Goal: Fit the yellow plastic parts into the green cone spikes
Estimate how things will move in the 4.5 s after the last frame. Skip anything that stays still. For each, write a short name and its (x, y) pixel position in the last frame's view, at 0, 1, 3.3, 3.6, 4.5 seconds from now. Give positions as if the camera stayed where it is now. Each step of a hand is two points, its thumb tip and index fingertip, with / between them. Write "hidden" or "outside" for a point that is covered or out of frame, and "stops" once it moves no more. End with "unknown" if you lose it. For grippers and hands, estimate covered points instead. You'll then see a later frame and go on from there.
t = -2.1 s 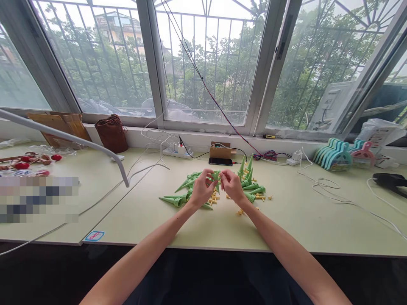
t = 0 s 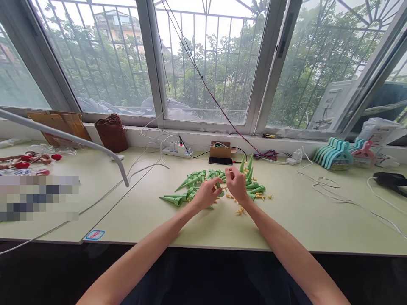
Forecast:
left hand: (221, 189)/(224, 185) (223, 192)/(229, 190) (218, 180)/(217, 181) (223, 185)/(220, 180) (221, 189)/(219, 190)

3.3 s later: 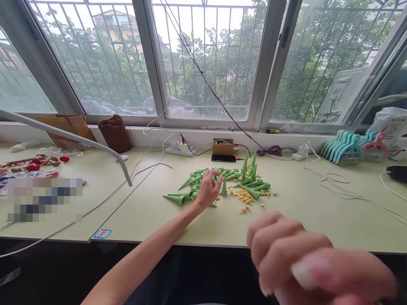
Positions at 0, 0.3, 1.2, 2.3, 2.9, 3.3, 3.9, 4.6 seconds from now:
green plastic cone spike: (224, 187) (224, 187) (222, 180) (217, 178) (218, 179) (218, 178) (216, 177) (213, 176)
left hand: (221, 177)/(220, 178) (226, 182)/(223, 178) (224, 186)/(223, 187) (221, 181)/(221, 181) (226, 184)/(222, 182) (226, 182)/(222, 182) (223, 178)/(221, 181) (220, 173)/(218, 181)

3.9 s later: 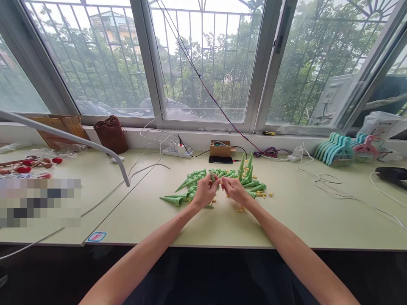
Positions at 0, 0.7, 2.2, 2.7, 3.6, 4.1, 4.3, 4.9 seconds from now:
green plastic cone spike: (213, 179) (210, 178) (220, 189) (220, 187) (216, 178) (221, 183) stops
left hand: (220, 180)/(218, 183) (217, 175)/(215, 183) (222, 183)/(218, 178) (223, 183)/(220, 177) (215, 172)/(218, 192) (221, 177)/(221, 189) (223, 179)/(221, 189) (224, 186)/(223, 186)

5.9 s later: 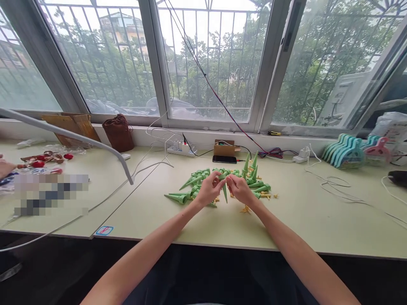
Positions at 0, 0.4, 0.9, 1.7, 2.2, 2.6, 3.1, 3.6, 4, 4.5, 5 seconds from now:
green plastic cone spike: (225, 188) (225, 186) (225, 180) (224, 180) (223, 177) (224, 177) (223, 175) (221, 178) (221, 179) (222, 180) (223, 183)
left hand: (227, 181)/(223, 178) (227, 182)/(225, 181) (220, 173)/(221, 178) (223, 173)/(226, 190) (229, 184)/(225, 185) (227, 183)/(225, 183) (224, 178)/(221, 175) (222, 173)/(220, 181) (223, 174)/(221, 179) (224, 175)/(222, 177) (225, 177)/(223, 176)

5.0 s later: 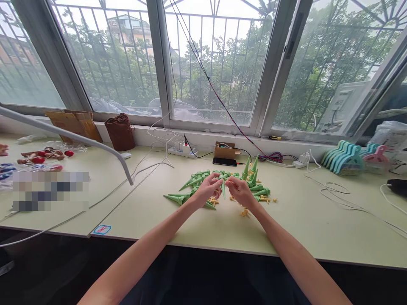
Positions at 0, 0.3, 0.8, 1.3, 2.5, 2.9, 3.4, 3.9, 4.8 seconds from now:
left hand: (225, 180)/(223, 178) (226, 181)/(223, 179) (230, 188)/(227, 182) (229, 186)/(227, 182) (221, 176)/(220, 182) stops

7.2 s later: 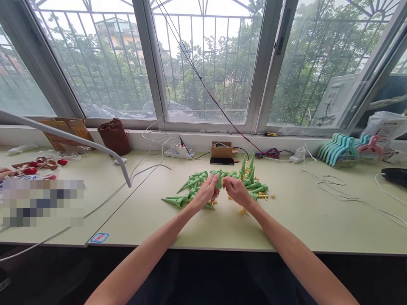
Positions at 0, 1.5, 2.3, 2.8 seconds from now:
green plastic cone spike: (219, 180) (224, 187) stops
left hand: (219, 175)/(221, 184) (225, 181)/(218, 177) (225, 184)/(219, 180) (227, 187)/(222, 183)

